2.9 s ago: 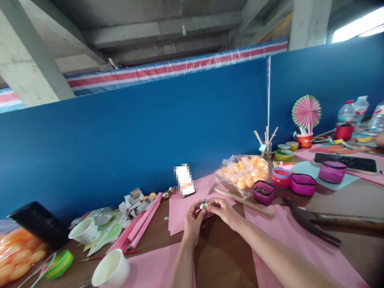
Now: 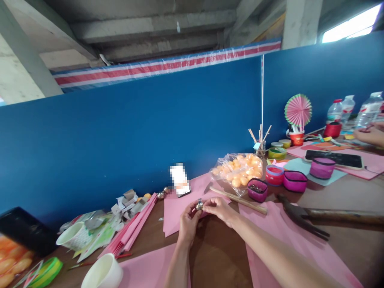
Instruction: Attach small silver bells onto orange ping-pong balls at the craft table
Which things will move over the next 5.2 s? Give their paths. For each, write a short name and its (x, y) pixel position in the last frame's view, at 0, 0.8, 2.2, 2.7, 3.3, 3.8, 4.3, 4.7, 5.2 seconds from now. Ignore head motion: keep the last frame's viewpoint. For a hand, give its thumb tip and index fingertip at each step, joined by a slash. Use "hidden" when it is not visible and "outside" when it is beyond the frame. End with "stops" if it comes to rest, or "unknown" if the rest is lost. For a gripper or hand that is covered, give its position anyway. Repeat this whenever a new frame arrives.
right hand: (204, 208)/(205, 208) (204, 206)/(203, 208) (204, 206)/(204, 209) (204, 205)/(204, 207) (203, 206)/(202, 203) (202, 206)/(199, 201) stops

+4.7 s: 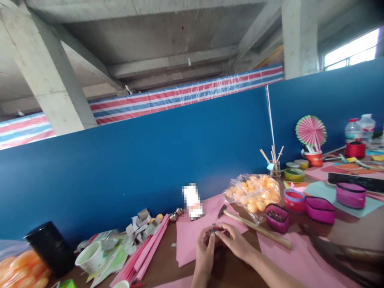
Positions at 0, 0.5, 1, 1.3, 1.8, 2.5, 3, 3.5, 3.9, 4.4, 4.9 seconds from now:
orange ping-pong ball with silver studs: (213, 230) (214, 231) (214, 230) (214, 230) (213, 231) (214, 230) (214, 229) (214, 230) (214, 229) (209, 234) (204, 232)
left hand: (214, 233)/(217, 227) (214, 233)/(217, 226) (214, 233)/(215, 224) (213, 234)/(215, 224) (213, 233)/(215, 224) (214, 232)/(216, 225) (213, 232)/(215, 224) (212, 231)/(213, 224) (214, 232)/(213, 223) (205, 229)/(206, 222) (197, 229)/(200, 223)
right hand: (218, 230)/(213, 228) (217, 233)/(212, 228) (217, 231)/(213, 227) (218, 231)/(213, 227) (217, 231)/(213, 228) (217, 232)/(213, 228) (216, 233)/(212, 228) (217, 233)/(212, 227) (218, 230)/(212, 225) (222, 224)/(217, 223) (227, 224)/(223, 221)

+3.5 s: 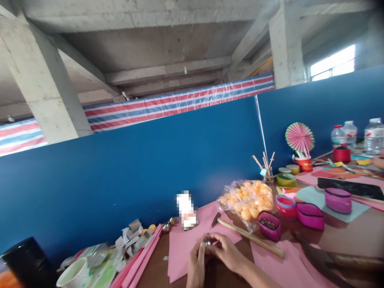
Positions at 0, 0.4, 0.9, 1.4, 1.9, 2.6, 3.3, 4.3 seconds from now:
orange ping-pong ball with silver studs: (207, 242) (206, 241) (202, 245) (196, 243) (195, 242) (202, 242) stops
left hand: (204, 243)/(206, 235) (207, 244)/(206, 233) (197, 241)/(199, 233) (190, 241)/(193, 233) (192, 241)/(193, 234) (197, 242)/(197, 232) (203, 243)/(200, 232) (204, 243)/(199, 232)
right hand: (209, 245)/(204, 238) (210, 241)/(205, 236) (214, 234)/(210, 233) (221, 233)/(216, 230) (218, 243)/(214, 243) (218, 244)/(217, 246) (220, 234)/(218, 236) (217, 236)/(217, 241)

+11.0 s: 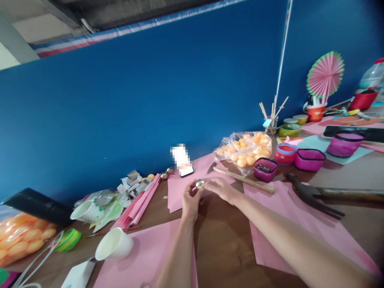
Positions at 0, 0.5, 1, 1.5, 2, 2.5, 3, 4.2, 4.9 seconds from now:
right hand: (206, 185)/(203, 188) (206, 185)/(204, 188) (207, 186)/(206, 186) (207, 185)/(206, 185) (207, 186)/(203, 182) (207, 185)/(203, 181) (206, 185)/(201, 180) stops

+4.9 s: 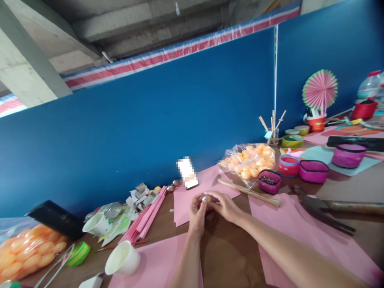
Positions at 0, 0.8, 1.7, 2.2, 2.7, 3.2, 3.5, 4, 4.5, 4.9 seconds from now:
orange ping-pong ball with silver studs: (206, 200) (193, 197) stops
small hammer with light wooden handle: (247, 190) (247, 191) (227, 197) stops
left hand: (205, 199)/(205, 194) (194, 197)/(192, 193) (193, 197)/(191, 191) (190, 197)/(190, 192) (190, 197)/(190, 193) (190, 197)/(191, 195) (189, 197)/(190, 193) (189, 197)/(190, 196) (189, 197)/(191, 194) (192, 198)/(189, 192)
right hand: (210, 202)/(204, 192) (235, 184)/(232, 184) (216, 193)/(212, 188) stops

